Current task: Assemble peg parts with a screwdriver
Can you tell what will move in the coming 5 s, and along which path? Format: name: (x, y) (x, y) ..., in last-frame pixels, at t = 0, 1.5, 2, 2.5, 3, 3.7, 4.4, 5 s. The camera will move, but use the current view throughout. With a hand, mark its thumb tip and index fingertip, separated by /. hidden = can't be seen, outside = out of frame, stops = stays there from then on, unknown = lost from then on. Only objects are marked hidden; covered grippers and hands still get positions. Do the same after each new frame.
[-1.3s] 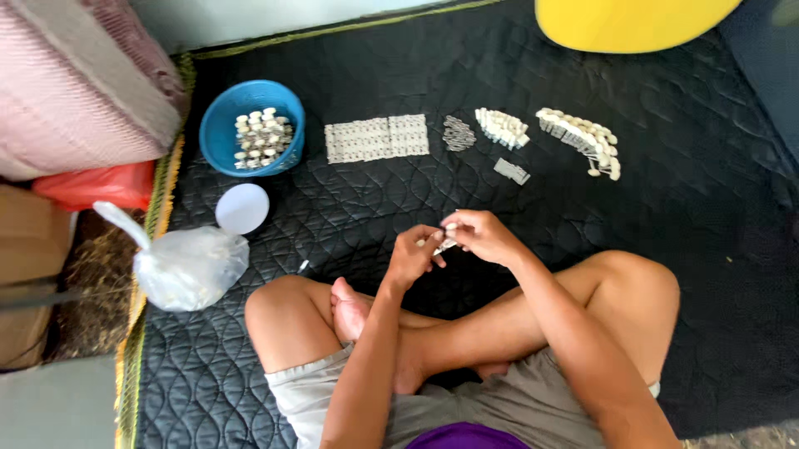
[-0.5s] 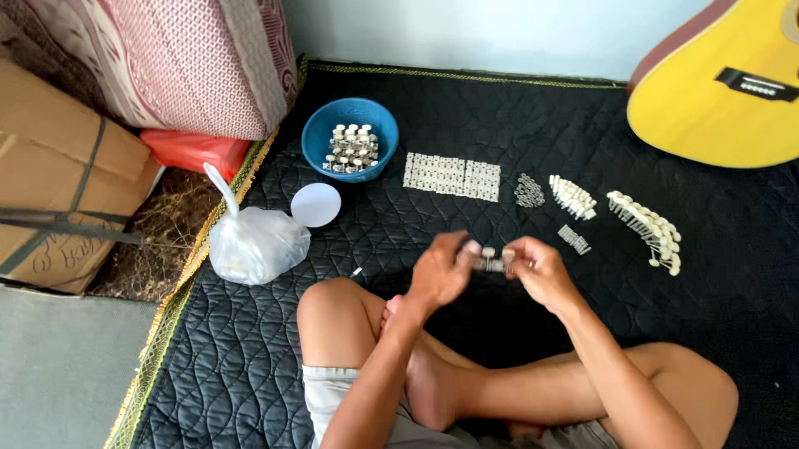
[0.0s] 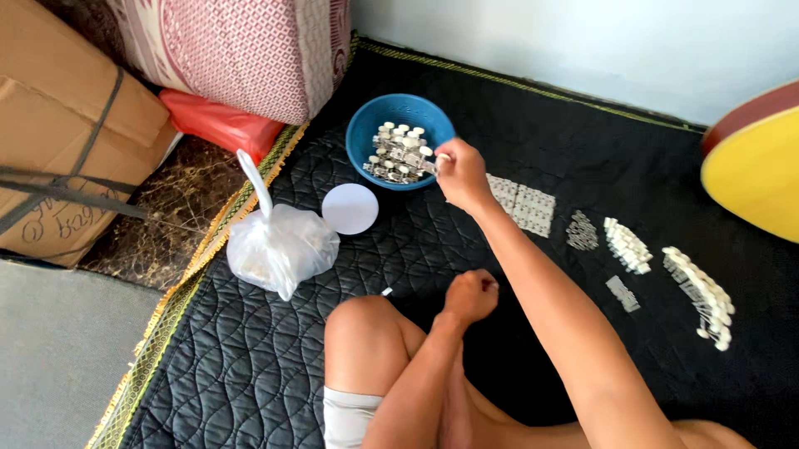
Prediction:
metal tuner base plate: (549, 216) (549, 216) (536, 242) (499, 283) (493, 290) (550, 331) (525, 320) (529, 322)
white-knob tuning peg: hidden hidden hidden hidden hidden (706, 335) (704, 335) (690, 337)
left hand: (495, 285)/(496, 284) (491, 290)/(493, 289) (486, 286)/(488, 285) (502, 294)/(494, 289) (504, 299)/(509, 311) (552, 343)/(563, 344) (532, 332)/(543, 331) (537, 334)/(546, 332)
right hand: (439, 162)/(433, 154) (537, 227)/(538, 217) (532, 262)/(532, 264) (486, 313)/(486, 317) (491, 355)/(488, 343) (709, 345)/(709, 335) (702, 345)/(697, 337) (689, 337)/(692, 327)

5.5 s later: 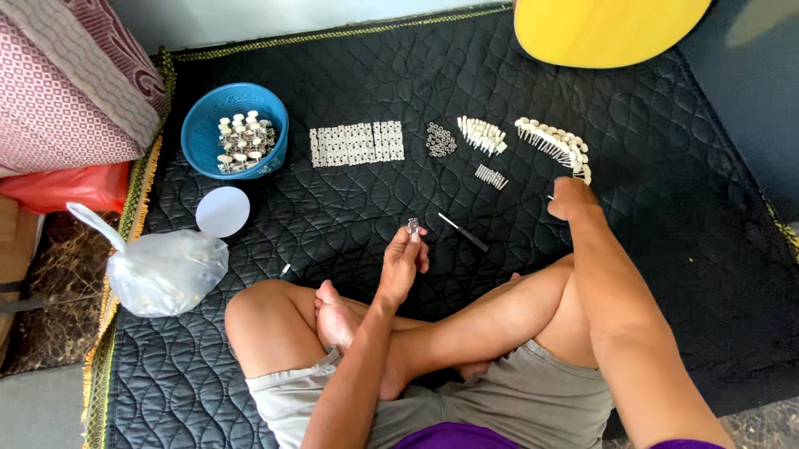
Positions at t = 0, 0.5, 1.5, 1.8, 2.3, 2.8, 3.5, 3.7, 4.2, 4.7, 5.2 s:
white-knob tuning peg: (552, 197) (443, 223) (428, 241) (428, 244) (426, 243) (430, 233) (435, 228) (435, 230) (435, 230) (429, 228) (436, 231)
small metal string post: hidden hidden hidden hidden hidden hidden (508, 186) (504, 191) (438, 213) (428, 218) (431, 220)
left hand: (415, 235)/(425, 234) (425, 238)/(437, 244) (416, 240)/(429, 259) (415, 239)/(424, 261) (416, 238)/(424, 260) (414, 228)/(429, 246) (425, 233)/(437, 229) (424, 236)/(432, 231) (426, 233)/(430, 228) (422, 229)/(425, 225) (427, 232)/(433, 227)
right hand: (554, 200)/(556, 190) (453, 227)/(442, 215) (433, 242)/(423, 241) (430, 245)/(423, 244) (432, 247)/(430, 245) (487, 186)/(493, 182) (505, 193)/(511, 182) (505, 197)/(508, 194) (445, 214)/(441, 213) (432, 222)/(425, 223) (433, 222)/(425, 223)

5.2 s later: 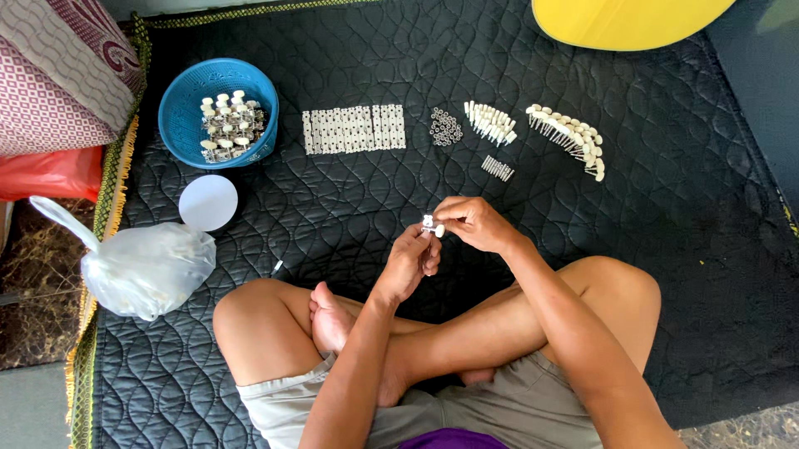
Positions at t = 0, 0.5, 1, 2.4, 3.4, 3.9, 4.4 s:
small metal string post: (433, 221) hidden hidden hidden hidden (415, 214) hidden
small metal gear: hidden hidden (459, 146) (423, 216) stops
left hand: (428, 233)/(435, 226) (422, 233)/(431, 224) (415, 224)/(420, 212) (418, 227)/(421, 212) (418, 230)/(419, 214) (417, 231)/(410, 207) (417, 229)/(418, 216)
right hand: (435, 223)/(427, 223) (444, 201)/(434, 191) (462, 145)/(458, 140) (431, 218)/(425, 217) stops

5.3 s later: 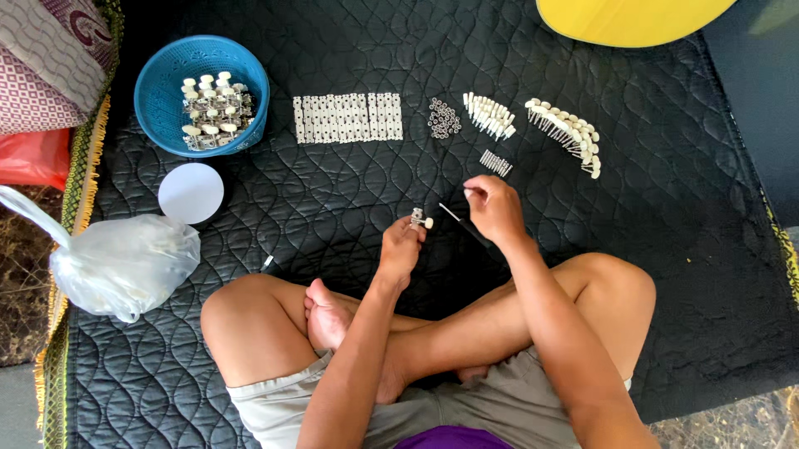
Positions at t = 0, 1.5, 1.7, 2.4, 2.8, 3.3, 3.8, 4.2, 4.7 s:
metal tuner base plate: (416, 220) (405, 216) (405, 216) (397, 212) stops
black-handled screwdriver: (464, 224) (439, 224) stops
left hand: (415, 228)/(425, 221) (400, 222)/(404, 211) (400, 222)/(400, 210) (392, 220)/(375, 198) stops
right hand: (467, 193)/(464, 186) (445, 232)/(435, 222) (445, 233)/(436, 222) (430, 229)/(429, 218) (438, 219)/(433, 213) (433, 224)/(432, 212) (438, 221)/(439, 216) (439, 221)/(437, 218) (435, 233)/(441, 208)

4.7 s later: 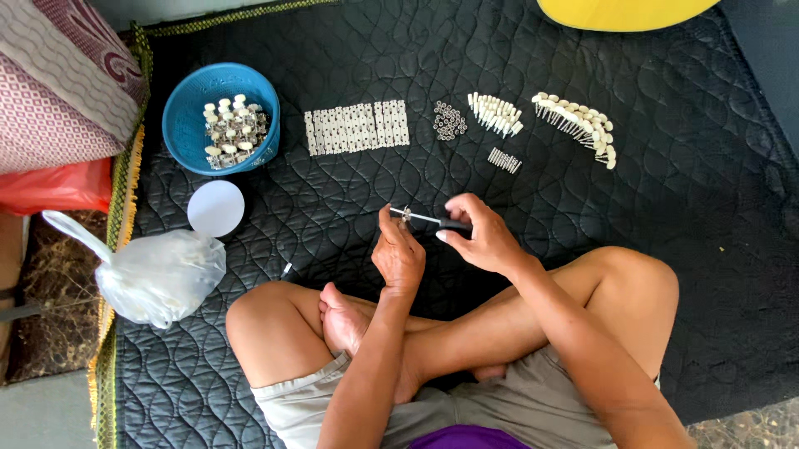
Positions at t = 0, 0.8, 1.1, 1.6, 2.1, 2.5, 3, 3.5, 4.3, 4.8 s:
black-handled screwdriver: (442, 222) (448, 222) (448, 226) (445, 226) (444, 229) (444, 228) (442, 229) (440, 232) (463, 222) (478, 216)
left hand: (400, 225)/(385, 205) (400, 224)/(385, 205) (400, 225)/(385, 206) (400, 225)/(386, 206) (403, 226)/(388, 206) (402, 226)/(387, 206) (404, 227)/(388, 205) (406, 226)/(391, 204) (414, 218)/(423, 213) (414, 220)/(419, 214)
right hand: (442, 234)/(447, 210) (443, 227)/(446, 217) (442, 234)/(446, 220) (447, 223)/(446, 225) (441, 240)/(444, 223) (439, 235)/(442, 227) (444, 227)/(448, 240) (440, 237)/(434, 235) (442, 214)/(437, 214) (422, 229)/(424, 224)

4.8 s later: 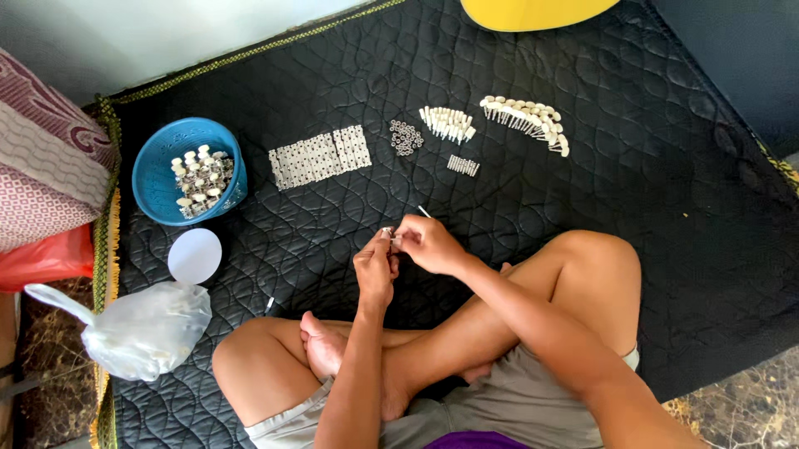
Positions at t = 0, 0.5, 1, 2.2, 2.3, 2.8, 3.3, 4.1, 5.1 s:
metal tuner base plate: (387, 236) (393, 237) (392, 238) (392, 229) (388, 227) (399, 223) (404, 225) (401, 235) (398, 234)
white-knob tuning peg: (396, 239) (402, 236) (401, 239) (402, 229) (399, 226) (411, 217) (416, 218) (411, 231) (409, 231)
white-knob tuning peg: hidden hidden hidden (561, 154) (561, 157) (455, 196) (414, 237) (410, 248) (409, 248)
left hand: (385, 236)/(390, 229) (390, 235)/(395, 228) (388, 236)/(391, 230) (393, 237)/(400, 239) (392, 238)/(399, 236) (403, 239)/(407, 220) (405, 237)/(416, 247) (396, 248)/(411, 241) (388, 247)/(398, 237)
right hand: (394, 243)/(394, 238) (404, 236)/(407, 249) (396, 247)/(404, 241) (561, 157)/(566, 152) (561, 158)/(568, 156) (459, 195)/(448, 190) (417, 236)/(406, 233) (411, 249)/(401, 244) (414, 249)/(413, 250)

